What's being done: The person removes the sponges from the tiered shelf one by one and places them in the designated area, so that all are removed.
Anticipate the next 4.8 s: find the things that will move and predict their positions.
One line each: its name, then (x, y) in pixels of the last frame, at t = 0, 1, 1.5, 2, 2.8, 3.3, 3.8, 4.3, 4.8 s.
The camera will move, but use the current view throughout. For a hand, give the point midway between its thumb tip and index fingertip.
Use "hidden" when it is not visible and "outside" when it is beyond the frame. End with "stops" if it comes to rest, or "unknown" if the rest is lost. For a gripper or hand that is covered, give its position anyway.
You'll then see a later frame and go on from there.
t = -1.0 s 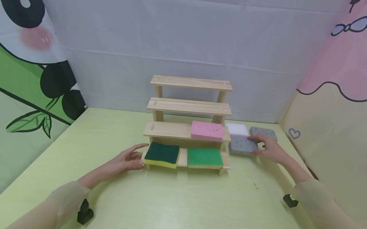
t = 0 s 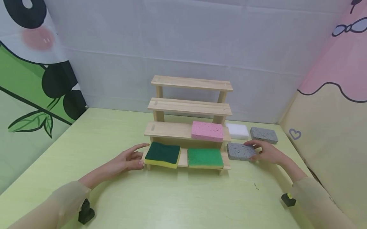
pink sponge: (208, 131) (208, 131) (208, 131) (208, 131) (207, 130) (207, 131) (215, 128) (241, 121) (258, 122)
right hand: (241, 152) (240, 145) (231, 133) (215, 131) (211, 132) (210, 133) (219, 128) (245, 123) (261, 124)

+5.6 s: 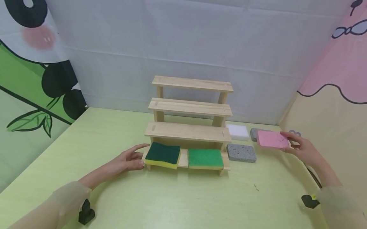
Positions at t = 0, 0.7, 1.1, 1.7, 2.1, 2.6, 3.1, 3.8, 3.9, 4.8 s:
pink sponge: (273, 140) (272, 150) (271, 153) (272, 155) stops
right hand: (275, 141) (273, 150) (272, 153) (272, 155) (273, 155) (273, 155) (273, 155) (272, 149) (270, 144) (232, 127)

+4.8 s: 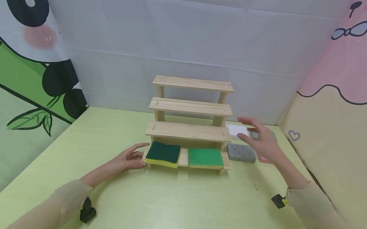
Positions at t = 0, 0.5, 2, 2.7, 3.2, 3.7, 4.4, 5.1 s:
dark green and yellow sponge: (163, 154) (163, 154) (163, 154) (163, 152) (170, 150) (190, 150) (226, 148) (251, 154)
right hand: (232, 126) (204, 134) (169, 153) (169, 152) (178, 149) (197, 149) (232, 149) (256, 155)

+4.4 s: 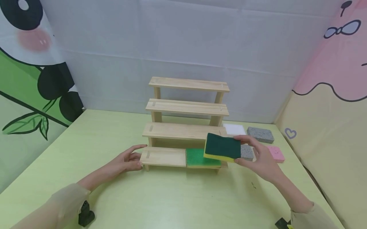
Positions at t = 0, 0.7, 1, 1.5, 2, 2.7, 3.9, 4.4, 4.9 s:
dark green and yellow sponge: (222, 148) (248, 153) (251, 161) (247, 175) (246, 179) (246, 179) stops
right hand: (229, 148) (252, 154) (254, 160) (249, 173) (248, 178) (248, 178) (248, 176) (238, 168) (227, 162)

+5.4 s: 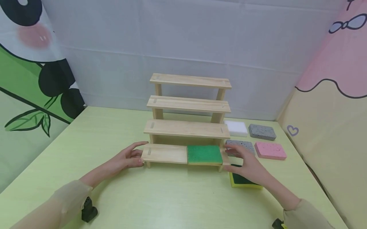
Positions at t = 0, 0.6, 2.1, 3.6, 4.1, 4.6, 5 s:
bright green sponge: (205, 155) (205, 155) (204, 156) (242, 157) (266, 157) (280, 163) (283, 166)
right hand: (217, 155) (209, 153) (209, 156) (249, 158) (272, 160) (286, 164) (290, 165)

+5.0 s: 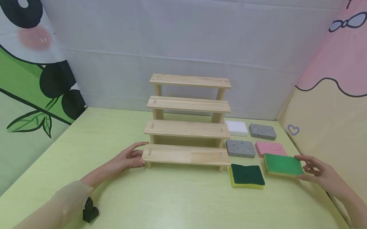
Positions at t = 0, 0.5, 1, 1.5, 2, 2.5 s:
bright green sponge: (283, 165) (285, 170) (284, 176) stops
right hand: (290, 165) (292, 168) (290, 174) stops

